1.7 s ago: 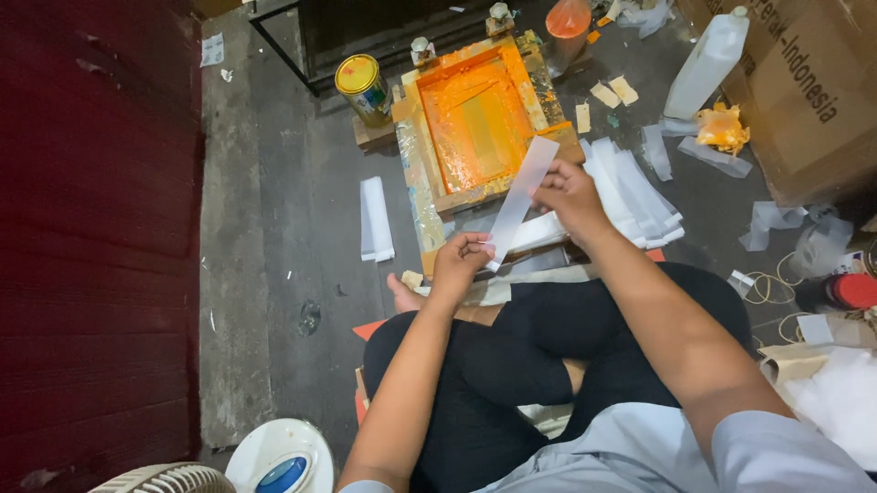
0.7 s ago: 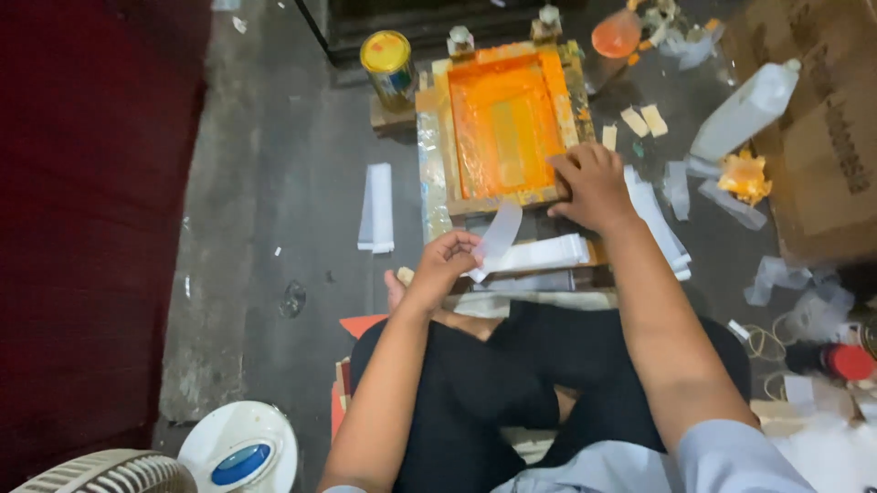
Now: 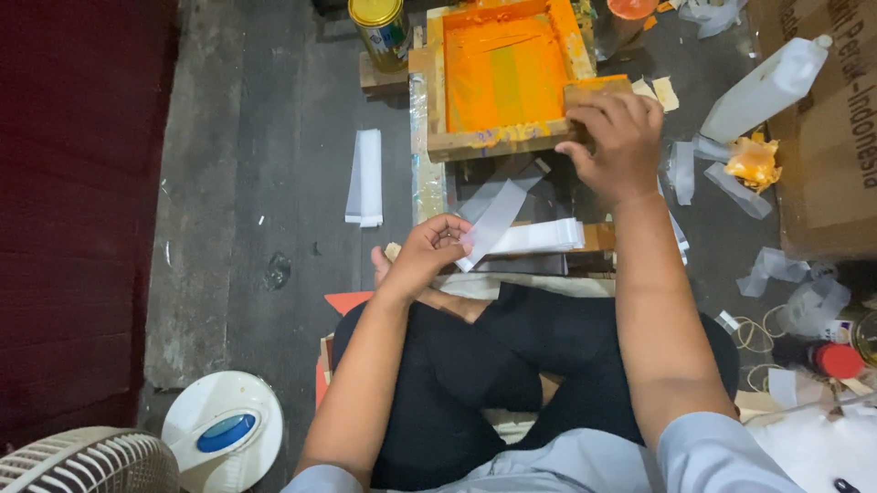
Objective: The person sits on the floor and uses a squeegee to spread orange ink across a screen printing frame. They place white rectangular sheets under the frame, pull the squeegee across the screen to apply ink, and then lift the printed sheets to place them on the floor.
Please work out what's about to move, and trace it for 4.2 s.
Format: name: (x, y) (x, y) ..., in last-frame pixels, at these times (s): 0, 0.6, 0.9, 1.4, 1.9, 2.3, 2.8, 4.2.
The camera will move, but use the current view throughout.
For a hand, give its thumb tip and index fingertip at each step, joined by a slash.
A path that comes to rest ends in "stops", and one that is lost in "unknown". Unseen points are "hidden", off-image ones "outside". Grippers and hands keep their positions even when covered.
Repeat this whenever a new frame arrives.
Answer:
translucent white strip: (492, 225) (503, 156) (504, 158) (508, 151) (509, 150) (512, 147) (513, 149) hidden
wooden screen printing frame with orange ink: (503, 75) (515, 39) (516, 38) (513, 39) (514, 41) (518, 43) (521, 44) (510, 98)
wooden squeegee: (598, 99) (621, 41) (620, 40) (615, 44) (616, 46) (617, 51) (619, 54) (589, 136)
left hand: (471, 252)/(472, 230) (503, 196)/(499, 178) (511, 211)/(504, 191) (530, 218)/(511, 181) (534, 232)/(520, 199) (534, 230)/(522, 193) (533, 232)/(521, 192) (478, 219)/(477, 209)
right hand: (559, 143)/(573, 115) (578, 83)/(571, 73) (575, 86)/(571, 69) (574, 86)/(567, 73) (576, 92)/(569, 75) (576, 98)/(571, 81) (582, 101)/(572, 84) (553, 187)/(552, 142)

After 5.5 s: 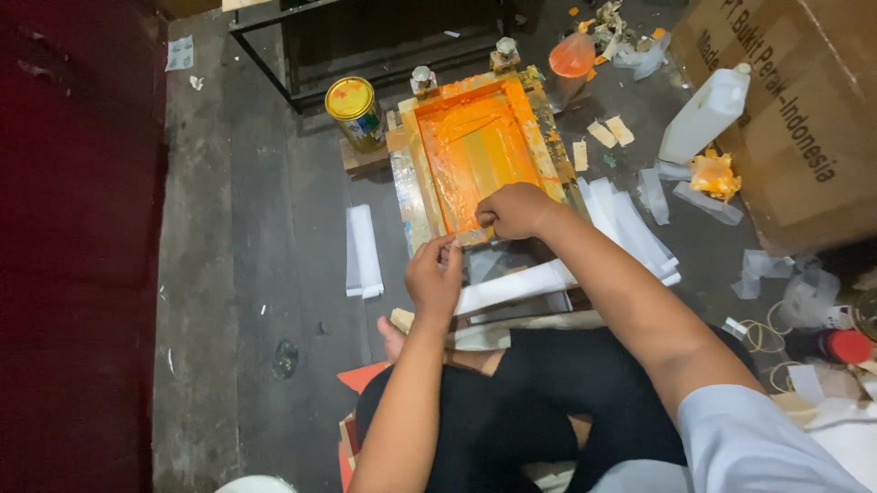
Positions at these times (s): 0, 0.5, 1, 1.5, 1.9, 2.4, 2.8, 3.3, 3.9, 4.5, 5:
wooden squeegee: (504, 220) (493, 150) (485, 166) (487, 192) (470, 153) (484, 199) (487, 189) (475, 151) (488, 196) (474, 150) (515, 201)
right hand: (500, 223)/(491, 228) (492, 161)/(473, 156) (484, 179)/(474, 179) (488, 200)/(478, 200) (463, 174)/(455, 155) (486, 211)/(475, 208) (486, 203)/(480, 201) (471, 174)/(467, 162) (488, 210)/(480, 204) (469, 163)/(465, 158) (518, 211)/(492, 194)

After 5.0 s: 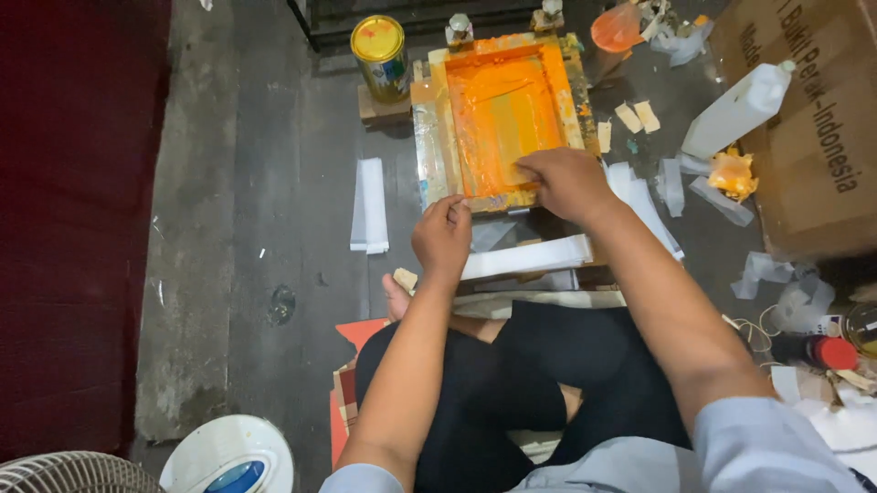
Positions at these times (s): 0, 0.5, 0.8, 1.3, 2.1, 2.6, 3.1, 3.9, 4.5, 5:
translucent white strip: hidden hidden hidden (530, 192) (517, 176) (532, 189) (556, 231) (530, 183) (533, 171) (552, 189)
wooden screen printing frame with orange ink: (506, 123) (506, 123) (506, 126) (511, 104) (518, 85) (512, 89) (508, 113) (501, 125) stops
wooden squeegee: (548, 173) (581, 158) (579, 160) (592, 124) (602, 93) (602, 99) (587, 140) (583, 163) stops
left hand: (463, 204)/(462, 201) (468, 209)/(467, 205) (483, 215)/(477, 212) (530, 243)/(528, 226) (509, 223)/(516, 214) (500, 234)/(501, 227) (482, 249)/(489, 234) (478, 228)/(473, 218) (503, 238)/(492, 230) (509, 248)/(498, 240)
right hand: (546, 184)/(522, 163) (567, 195)/(560, 158) (565, 205)/(562, 163) (570, 169)/(581, 139) (587, 133)/(601, 103) (582, 143)/(594, 110) (573, 185)/(578, 154) (515, 224)/(519, 209) (520, 193)/(525, 200) (581, 156)/(582, 163)

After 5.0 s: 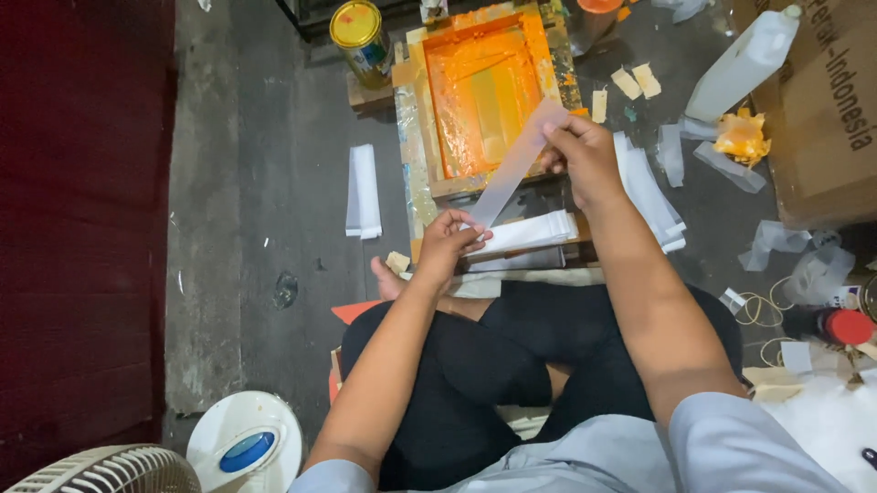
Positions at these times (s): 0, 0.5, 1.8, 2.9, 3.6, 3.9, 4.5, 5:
translucent white strip: (517, 164) (518, 179) (505, 164) (356, 189) (349, 194) (362, 189) stops
left hand: (482, 226)/(473, 219) (492, 245)/(480, 232) (466, 235)/(465, 210) (349, 239)/(345, 221) (347, 228)/(333, 218) (360, 199)/(348, 183) (480, 261)/(477, 231) (473, 258)/(473, 234)
right hand: (546, 128)/(547, 136) (554, 114)/(538, 112) (525, 141)/(524, 132) (342, 145)/(337, 151) (334, 179)/(325, 158) (429, 183)/(419, 157) (542, 238)/(534, 214) (539, 243)/(530, 219)

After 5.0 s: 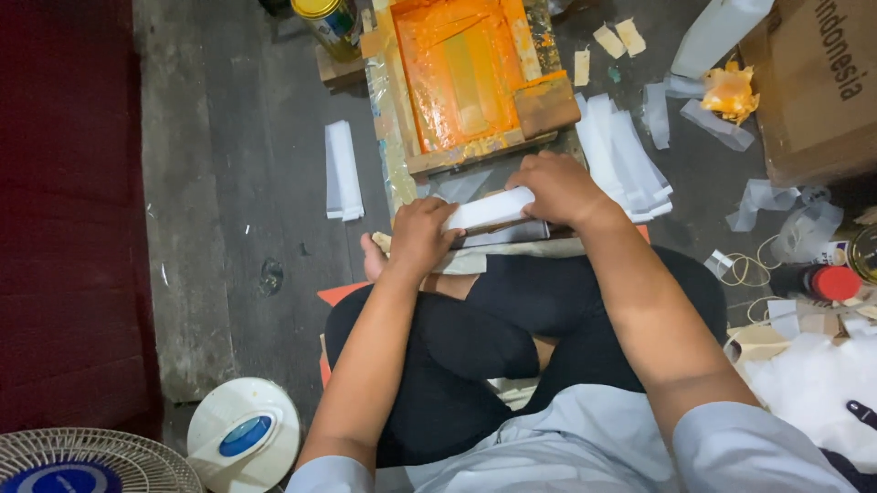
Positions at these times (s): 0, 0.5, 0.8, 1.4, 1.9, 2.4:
translucent white strip: hidden hidden hidden (492, 200) (490, 200) (463, 177)
left hand: (458, 232)/(457, 208) (459, 228)/(457, 200) (462, 227)/(460, 198) (452, 219)/(452, 192) (448, 218)/(449, 193) (443, 191)/(438, 163)
right hand: (524, 213)/(514, 189) (525, 212)/(515, 187) (525, 213)/(515, 187) (537, 198)/(530, 182) (533, 189)/(509, 179) (498, 186)/(492, 181)

